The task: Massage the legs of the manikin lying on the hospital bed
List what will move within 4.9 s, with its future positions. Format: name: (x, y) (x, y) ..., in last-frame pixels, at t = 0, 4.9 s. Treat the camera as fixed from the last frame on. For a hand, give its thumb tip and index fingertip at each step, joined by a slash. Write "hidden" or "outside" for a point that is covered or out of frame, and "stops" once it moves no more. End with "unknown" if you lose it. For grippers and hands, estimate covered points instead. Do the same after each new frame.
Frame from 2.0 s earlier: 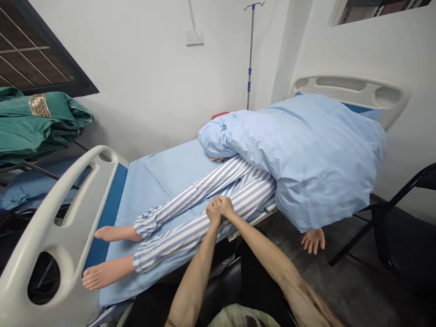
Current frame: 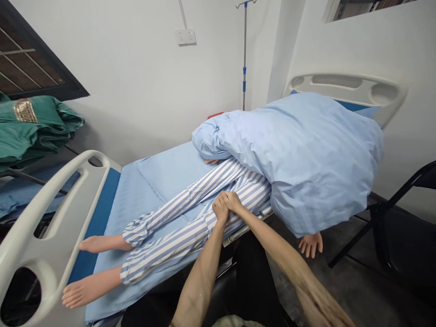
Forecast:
left hand: (220, 195)/(224, 197) (140, 246)/(140, 251)

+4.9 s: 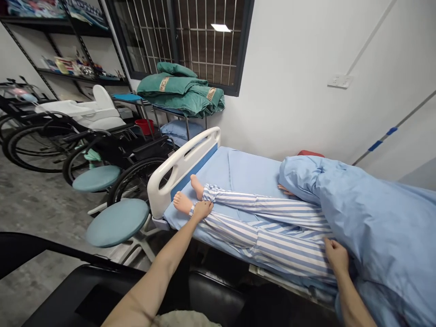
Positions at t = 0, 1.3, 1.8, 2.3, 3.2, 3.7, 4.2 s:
manikin leg in striped pajamas: (245, 238) (230, 231) (234, 231) (231, 223) (234, 231) stops
manikin leg in striped pajamas: (255, 204) (255, 204) (254, 204) (253, 204) (252, 185) (293, 178) (260, 194)
left hand: (211, 204)/(208, 206) (208, 211)/(209, 213) (208, 211)/(211, 211) (213, 209)/(213, 211) (216, 205)/(214, 198) (276, 144)/(274, 130) (228, 179)/(228, 171)
right hand: (324, 240)/(331, 253) (213, 207)/(212, 212) (199, 199)/(201, 191) (203, 196)/(204, 191) (215, 175)/(216, 166) (262, 141)/(267, 134) (220, 179)/(221, 173)

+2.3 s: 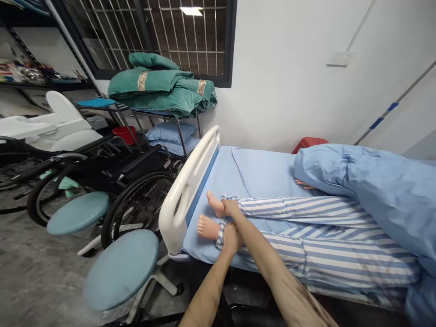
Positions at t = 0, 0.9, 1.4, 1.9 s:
manikin leg in striped pajamas: (290, 252) (300, 264) stops
manikin leg in striped pajamas: (283, 209) (287, 191) (346, 178) (302, 201)
left hand: (243, 227)/(243, 228) (246, 221)/(239, 211) (386, 149)/(356, 125) (276, 196)/(269, 185)
right hand: (225, 213)/(225, 205) (251, 191)/(248, 179) (341, 143)/(341, 132) (262, 197)/(260, 189)

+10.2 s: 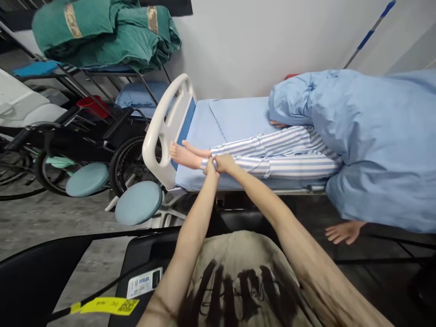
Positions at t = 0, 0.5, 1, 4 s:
manikin leg in striped pajamas: hidden (337, 107) (283, 127) (252, 164)

